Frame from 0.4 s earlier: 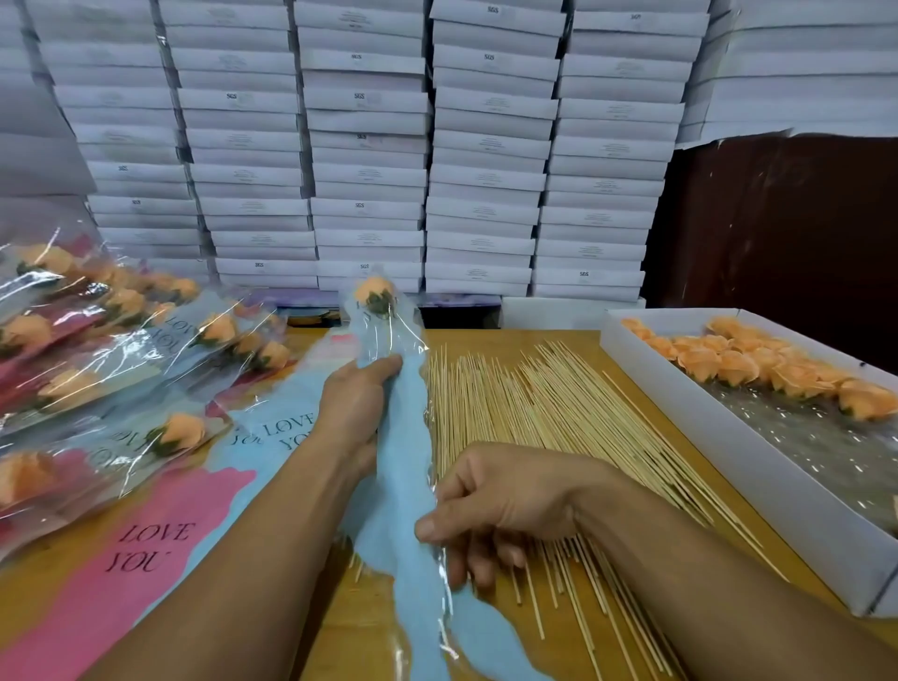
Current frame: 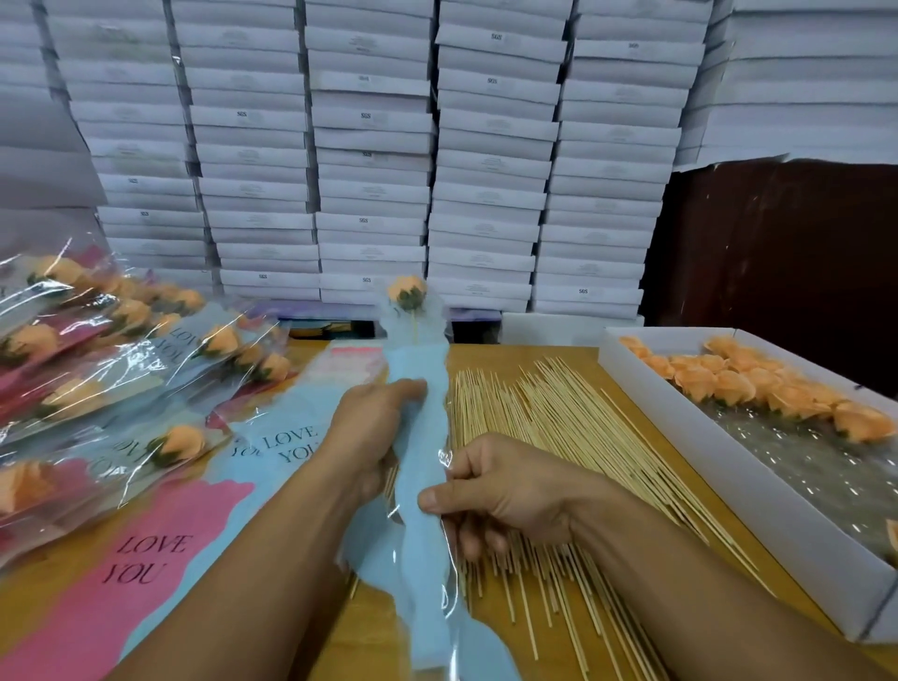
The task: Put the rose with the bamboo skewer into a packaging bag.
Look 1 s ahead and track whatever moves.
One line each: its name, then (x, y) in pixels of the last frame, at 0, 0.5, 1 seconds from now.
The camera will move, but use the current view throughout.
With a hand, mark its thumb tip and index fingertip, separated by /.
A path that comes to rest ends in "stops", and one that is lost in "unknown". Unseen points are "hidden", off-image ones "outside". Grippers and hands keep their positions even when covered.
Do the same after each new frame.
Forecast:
orange rose in a blue and clear packaging bag: (422, 456) (263, 414) hidden
left hand: (428, 383)/(433, 393) (289, 349)/(286, 370) unknown
right hand: (419, 505)/(445, 522) (411, 487)/(409, 513) unknown

